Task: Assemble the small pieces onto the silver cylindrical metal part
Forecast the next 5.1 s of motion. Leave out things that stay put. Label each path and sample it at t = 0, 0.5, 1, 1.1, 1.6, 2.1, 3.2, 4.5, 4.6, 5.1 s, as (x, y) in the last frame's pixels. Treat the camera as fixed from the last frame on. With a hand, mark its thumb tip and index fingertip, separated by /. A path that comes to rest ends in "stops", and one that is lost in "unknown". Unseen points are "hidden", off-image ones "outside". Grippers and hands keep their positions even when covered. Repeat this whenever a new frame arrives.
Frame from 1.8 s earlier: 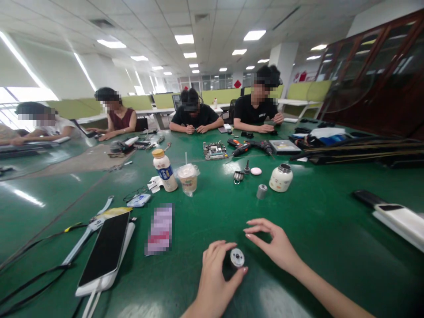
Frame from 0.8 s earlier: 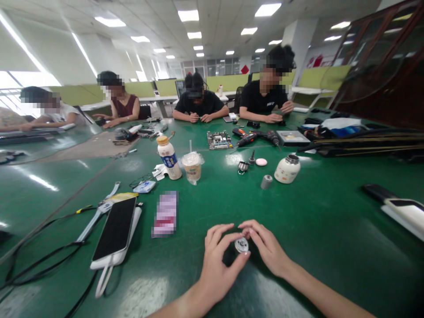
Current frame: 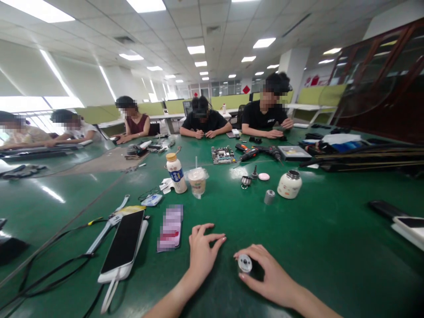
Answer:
left hand: (222, 237)/(225, 235) (242, 265)/(248, 261) (242, 264)/(248, 260) (242, 264)/(249, 260) (238, 265)/(241, 256) (239, 264)/(245, 261) (241, 263)/(243, 264) (244, 260)/(247, 264) (244, 260)/(247, 264) (228, 242)/(229, 237)

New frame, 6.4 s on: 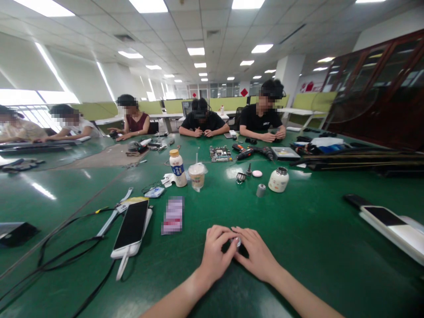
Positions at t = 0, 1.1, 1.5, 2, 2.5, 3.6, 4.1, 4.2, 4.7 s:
left hand: (236, 241)/(240, 238) (235, 238)/(236, 235) (236, 239)/(239, 236) (232, 241)/(236, 230) (234, 239)/(236, 231) (223, 225)/(224, 218) (234, 237)/(233, 233) (234, 236)/(233, 233) (240, 240)/(237, 237)

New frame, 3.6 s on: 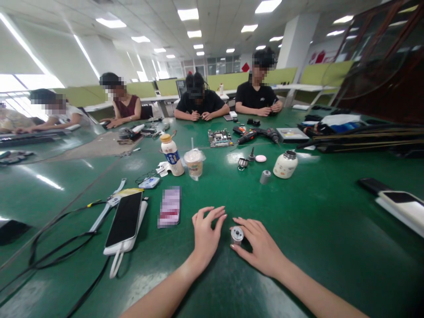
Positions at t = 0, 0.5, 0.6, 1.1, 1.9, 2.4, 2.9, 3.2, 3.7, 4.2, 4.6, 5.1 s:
left hand: (224, 218)/(224, 211) (236, 233)/(235, 229) (236, 231)/(235, 229) (243, 236)/(239, 234) (232, 234)/(233, 225) (244, 239)/(243, 218) (230, 221)/(232, 202) (220, 217)/(222, 202) (240, 232)/(241, 211) (237, 234)/(239, 209) (225, 214)/(221, 200) (231, 220)/(229, 207)

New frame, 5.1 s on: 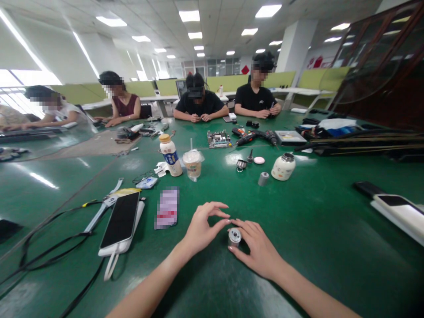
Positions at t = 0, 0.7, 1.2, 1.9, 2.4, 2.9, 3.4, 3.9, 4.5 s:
left hand: (229, 221)/(227, 208) (237, 238)/(240, 218) (220, 214)/(219, 205) (238, 236)/(240, 225) (239, 235)/(239, 224) (220, 216)/(219, 213) (237, 230)/(237, 227) (240, 240)/(243, 233) (239, 238)/(239, 229)

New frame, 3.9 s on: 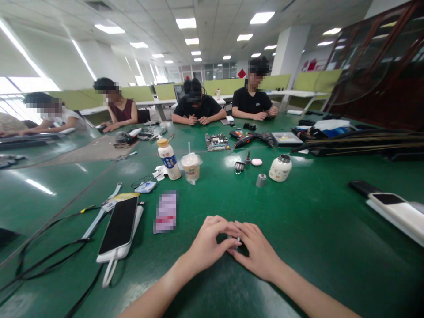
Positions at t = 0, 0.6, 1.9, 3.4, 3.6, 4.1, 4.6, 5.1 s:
left hand: (239, 242)/(241, 235) (238, 241)/(238, 231) (233, 233)/(239, 228) (237, 240)/(234, 214) (236, 237)/(235, 216) (232, 242)/(237, 217) (240, 244)/(239, 218) (235, 237)/(234, 218)

